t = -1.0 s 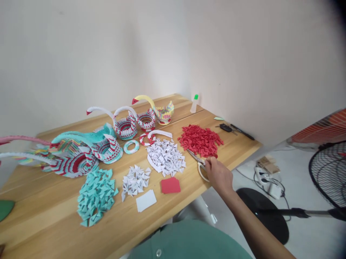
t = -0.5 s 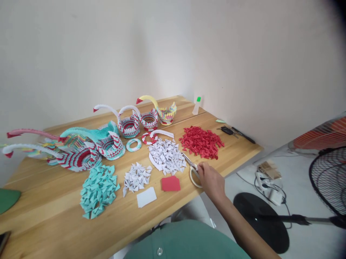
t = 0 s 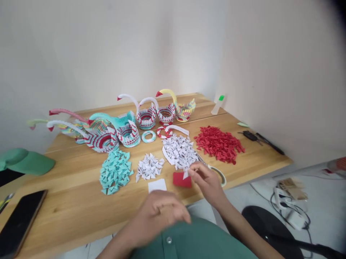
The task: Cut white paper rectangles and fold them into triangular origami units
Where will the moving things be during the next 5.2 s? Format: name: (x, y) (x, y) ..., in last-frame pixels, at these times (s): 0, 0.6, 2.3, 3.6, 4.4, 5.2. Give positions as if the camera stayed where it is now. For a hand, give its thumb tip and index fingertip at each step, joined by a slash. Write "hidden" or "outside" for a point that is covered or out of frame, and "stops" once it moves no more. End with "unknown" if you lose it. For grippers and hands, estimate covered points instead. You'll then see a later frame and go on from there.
white folded paper triangle: (186, 173) (170, 183) (171, 181) (169, 187) (169, 184) (168, 188)
left hand: (179, 202)/(182, 212) (168, 185)/(171, 191) unknown
right hand: (191, 170)/(190, 175) (174, 180)/(173, 182) (173, 178)/(173, 182) (170, 185)/(167, 185) (171, 183)/(169, 181) (170, 186)/(166, 188)

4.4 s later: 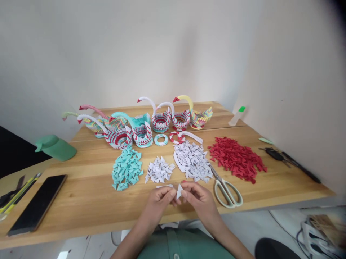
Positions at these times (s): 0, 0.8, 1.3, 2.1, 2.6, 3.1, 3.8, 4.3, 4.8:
left hand: (177, 189)/(179, 201) (175, 196)/(177, 202) (174, 197)/(175, 205) (176, 192)/(178, 199) (175, 192)/(174, 203) (175, 193)/(176, 200) (176, 190)/(174, 198) (177, 191)/(177, 192) (177, 196)/(178, 198)
right hand: (181, 190)/(179, 188) (180, 193)/(175, 196) (180, 193)/(178, 195) (180, 189)/(181, 196) (179, 191)/(178, 195) (180, 191)/(180, 196) (180, 192)/(175, 194) (181, 189)/(177, 189) (181, 190)/(179, 197)

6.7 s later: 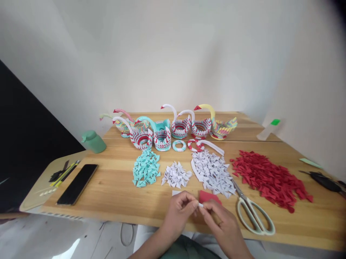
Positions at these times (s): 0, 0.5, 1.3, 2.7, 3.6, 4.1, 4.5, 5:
scissors with cream handles: (246, 202) (246, 202) (249, 203) (224, 225) (226, 229) (226, 229) (225, 228) (222, 225)
white folded paper triangle: (200, 206) (202, 206) (191, 192) (193, 193) (194, 195) stops
left hand: (199, 201)/(196, 208) (204, 204)/(204, 205) (191, 190)/(191, 189) (192, 188)/(192, 188) stops
right hand: (202, 208)/(203, 216) (203, 201)/(206, 217) (250, 211)/(245, 207) (233, 239)/(219, 219) (236, 241)/(222, 221) (237, 240)/(223, 221) (236, 240)/(222, 221) (234, 236)/(220, 217)

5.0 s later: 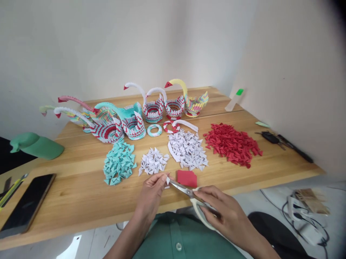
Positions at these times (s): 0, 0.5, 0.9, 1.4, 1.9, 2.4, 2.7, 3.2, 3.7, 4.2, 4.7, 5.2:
scissors with cream handles: (196, 199) (193, 197) (193, 199) (192, 197) (191, 198) (189, 198) (189, 197) (189, 196) (188, 195) (184, 195) (188, 193) (188, 197)
white folded paper triangle: (168, 181) (167, 176) (168, 172) (166, 171) (159, 167) (161, 168) (160, 168) (161, 169) (163, 171) (164, 170) (163, 169) (157, 167)
left hand: (167, 175)/(168, 174) (165, 172)/(167, 173) (166, 169)/(167, 169) (165, 169)/(166, 168) (157, 163)/(158, 164) (160, 164)/(160, 166) (160, 164)/(160, 166) (159, 165)/(160, 167) (161, 169)/(163, 168) (162, 168)/(164, 167) (162, 167)/(163, 167) (156, 164)/(158, 166)
right hand: (206, 205)/(194, 193) (197, 201)/(188, 189) (196, 196)/(184, 195) (196, 191)/(184, 205) (196, 199)/(183, 192) (194, 195)/(181, 197) (193, 192)/(184, 207) (193, 192)/(189, 213) (193, 191)/(186, 209) (189, 201)/(178, 186) (190, 185)/(188, 206) (190, 193)/(188, 211)

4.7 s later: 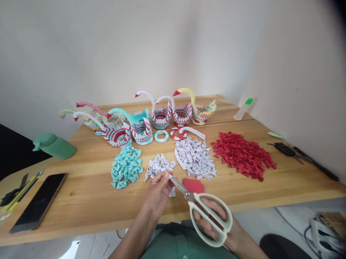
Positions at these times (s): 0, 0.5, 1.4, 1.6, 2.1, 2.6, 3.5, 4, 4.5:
scissors with cream handles: (196, 203) (195, 208) (198, 207) (197, 206) (195, 206) (194, 207) (188, 213) (190, 212) hidden
white folded paper triangle: (170, 176) (164, 174) (167, 177) (167, 177) (169, 178) (169, 179) (164, 177) (164, 178) (167, 183)
left hand: (169, 173)/(170, 174) (163, 170)/(164, 172) (165, 173)/(167, 174) (165, 173)/(167, 174) (167, 175)/(168, 176) (167, 176)/(169, 179) (162, 173)/(162, 175) (162, 174)/(163, 176) (165, 178)/(166, 185)
right hand: (198, 195)/(195, 217) (198, 203)/(196, 223) (200, 202)/(198, 225) (198, 203)/(197, 223) (197, 203)/(194, 223) (199, 201)/(194, 222) (193, 212)/(181, 205) (199, 211)/(179, 208) unknown

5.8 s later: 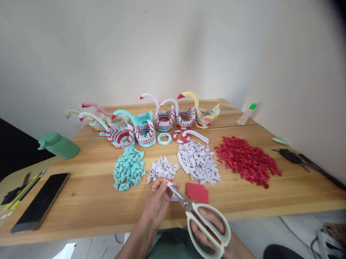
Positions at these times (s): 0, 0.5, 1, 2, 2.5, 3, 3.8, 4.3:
scissors with cream handles: (194, 212) (221, 195) (244, 181) (248, 183) stops
white folded paper triangle: (169, 184) (154, 177) (159, 177) (175, 190) hidden hidden hidden hidden
white paper rectangle: (175, 197) (175, 197) (175, 197) (175, 197) (175, 197) (175, 197) (167, 193) (171, 190)
left hand: (167, 178)/(168, 184) (151, 173)/(155, 175) (156, 176)/(157, 177) (173, 195)/(177, 197) (163, 184)/(166, 188) (150, 174)/(155, 171) (156, 185)/(160, 185) (169, 192)/(170, 199)

